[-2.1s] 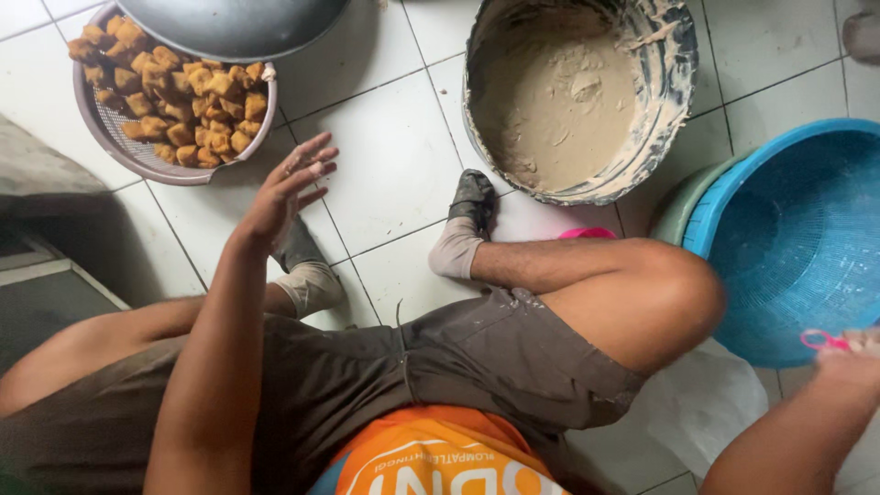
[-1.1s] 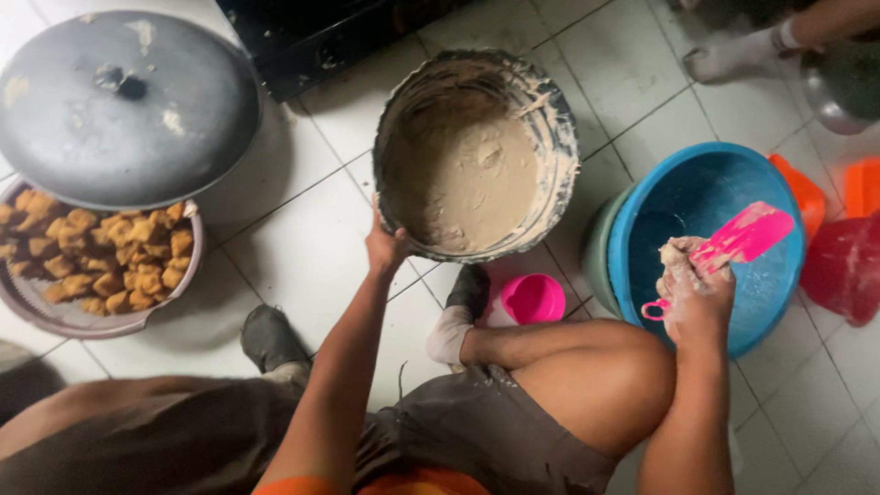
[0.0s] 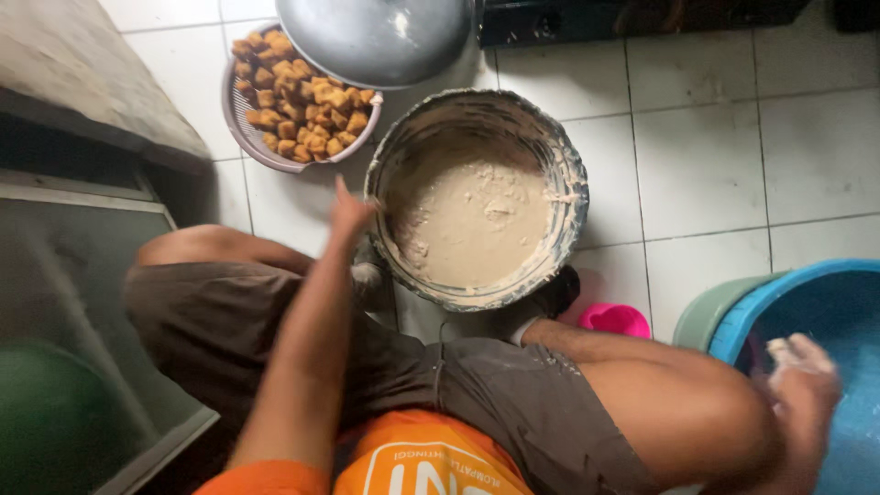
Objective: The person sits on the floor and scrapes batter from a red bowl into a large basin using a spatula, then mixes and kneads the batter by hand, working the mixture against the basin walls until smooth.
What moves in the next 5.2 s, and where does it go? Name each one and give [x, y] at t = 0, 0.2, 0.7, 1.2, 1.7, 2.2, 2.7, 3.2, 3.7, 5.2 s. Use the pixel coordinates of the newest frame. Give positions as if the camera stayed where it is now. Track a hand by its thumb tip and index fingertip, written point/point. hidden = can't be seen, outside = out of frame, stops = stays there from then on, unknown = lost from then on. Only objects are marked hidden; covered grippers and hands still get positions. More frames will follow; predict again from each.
large black batter basin: [477, 199] [477, 199] [526, 181] stops
pink water dipper: [615, 323] [615, 323] [615, 323] [615, 323] [642, 318] [658, 316] outside outside hidden hidden
left hand: [382, 199]/[332, 167] [409, 233]/[369, 212] [457, 245]/[421, 216] [450, 246]/[411, 216] [431, 241]/[407, 215] [429, 233]/[414, 219] [443, 229]/[430, 215] [450, 237]/[430, 219] [448, 189]/[374, 158] [447, 334]/[467, 262]
right hand: [778, 347]/[787, 335] [839, 331]/[851, 308] [555, 286]/[560, 258] [565, 278]/[580, 246] [579, 404]/[586, 411] [626, 375]/[627, 383] [876, 229]/[877, 232] outside outside/[874, 218] [496, 248]/[532, 241]

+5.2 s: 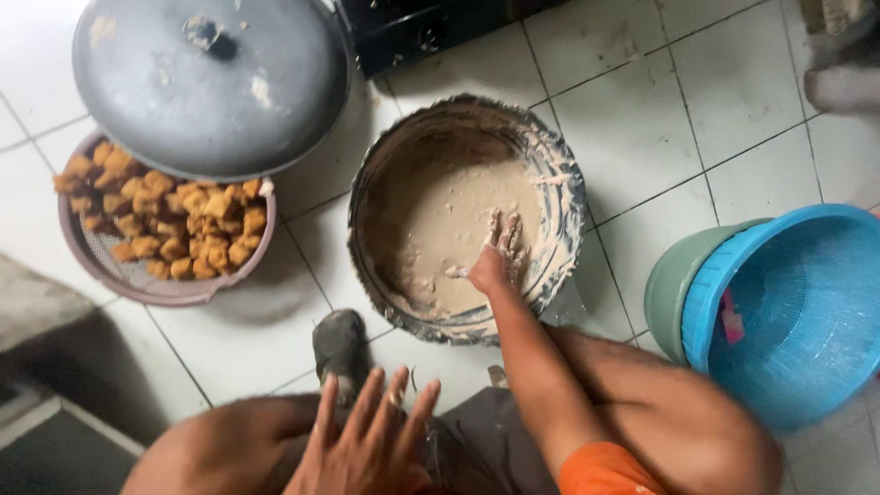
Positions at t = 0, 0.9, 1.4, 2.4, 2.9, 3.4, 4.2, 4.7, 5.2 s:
left hand: [433, 466]/[429, 385] [422, 486]/[423, 392] [405, 460]/[412, 375] [357, 232]/[343, 222] [363, 247]/[343, 235] [363, 242]/[348, 228] [365, 237]/[349, 224] [372, 248]/[351, 229] [368, 246]/[350, 230]
right hand: [450, 269]/[483, 248] [454, 285]/[470, 233] [475, 266]/[476, 222] [500, 214]/[511, 200] [451, 195]/[462, 195] [477, 309]/[490, 304] [492, 278]/[509, 258] [436, 256]/[453, 238] [440, 253]/[468, 237]

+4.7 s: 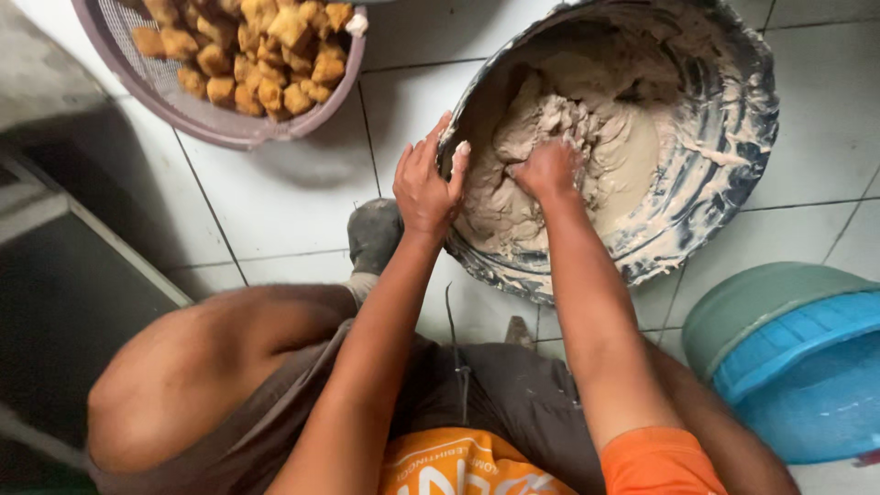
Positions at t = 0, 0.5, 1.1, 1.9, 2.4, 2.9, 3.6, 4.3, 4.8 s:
right hand: [511, 168]/[538, 153] [519, 168]/[556, 159] [532, 219]/[556, 214] [529, 234]/[557, 222] [527, 191]/[546, 162] [524, 248]/[544, 233] [551, 174]/[579, 170] [539, 226]/[550, 215] [558, 182]/[578, 174]

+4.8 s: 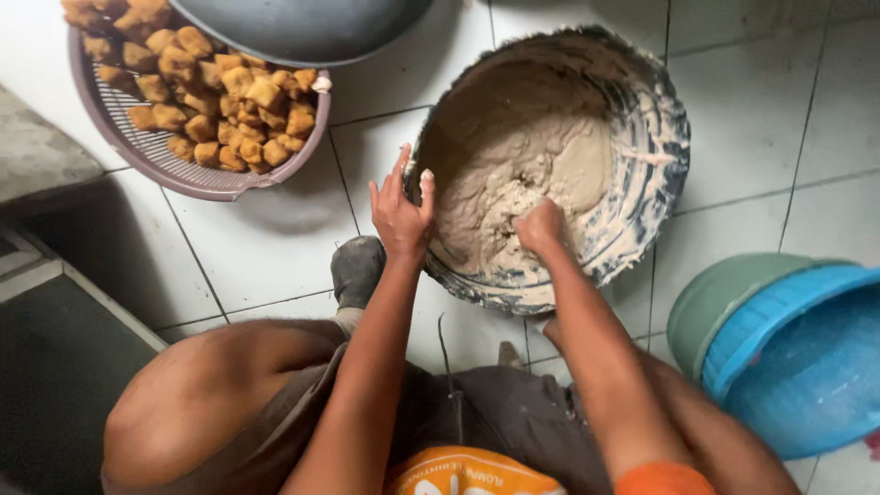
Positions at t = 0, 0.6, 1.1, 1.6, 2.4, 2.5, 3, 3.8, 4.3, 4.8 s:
left hand: [429, 174]/[405, 142] [424, 177]/[405, 148] [421, 184]/[406, 158] [413, 182]/[404, 159] [423, 187]/[406, 157] [428, 187]/[410, 157] [432, 192]/[411, 161] [426, 189]/[406, 159] [429, 180]/[408, 149] [433, 182]/[411, 152]
right hand: [521, 207]/[538, 199] [500, 268]/[509, 257] [521, 114]/[532, 123] [453, 258]/[459, 241] [491, 192]/[509, 160] [516, 215]/[529, 191] [506, 220]/[514, 206] [509, 245]/[531, 206] [506, 202]/[523, 194] [508, 269]/[528, 246]

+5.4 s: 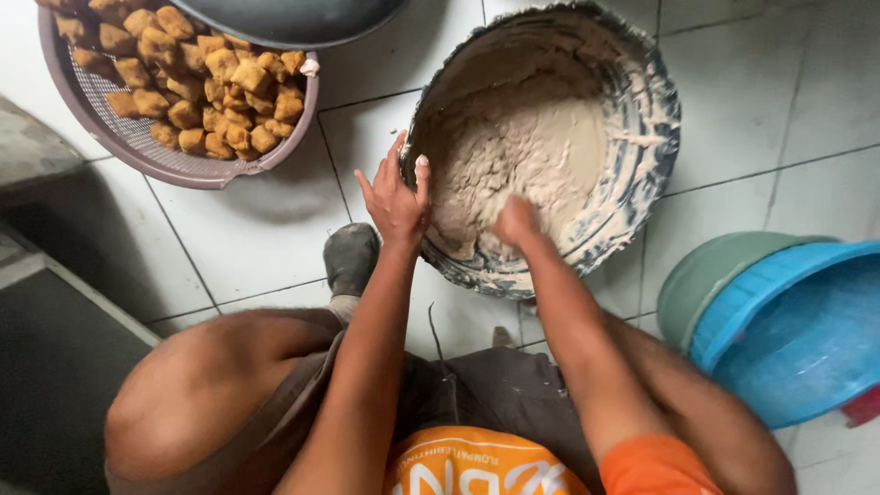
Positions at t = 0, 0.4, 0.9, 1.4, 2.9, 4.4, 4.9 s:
left hand: [423, 159]/[402, 132] [428, 165]/[404, 135] [425, 157]/[403, 128] [420, 166]/[400, 138] [426, 177]/[404, 140] [417, 171]/[401, 138] [406, 163]/[394, 131]
right hand: [489, 222]/[506, 209] [518, 249]/[530, 235] [509, 228]/[522, 219] [535, 231]/[546, 222] [460, 190]/[436, 200] [475, 201]/[488, 186] [485, 233]/[486, 228]

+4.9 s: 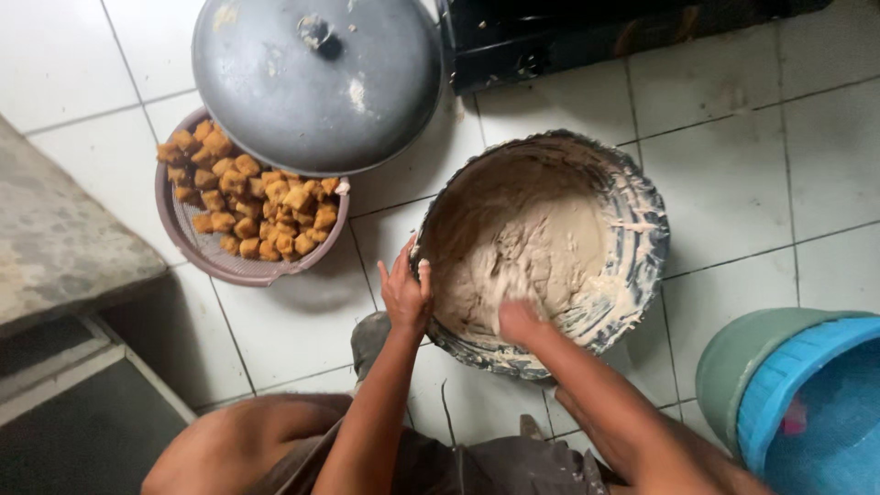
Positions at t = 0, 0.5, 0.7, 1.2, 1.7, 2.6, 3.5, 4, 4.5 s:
right hand: [506, 319]/[508, 314] [503, 283]/[503, 284] [512, 259]/[520, 246] [501, 270]/[504, 265] [504, 252]/[527, 237] [475, 309]/[511, 290] [475, 276]/[501, 266] [530, 261]/[534, 254] [505, 271]/[514, 265]

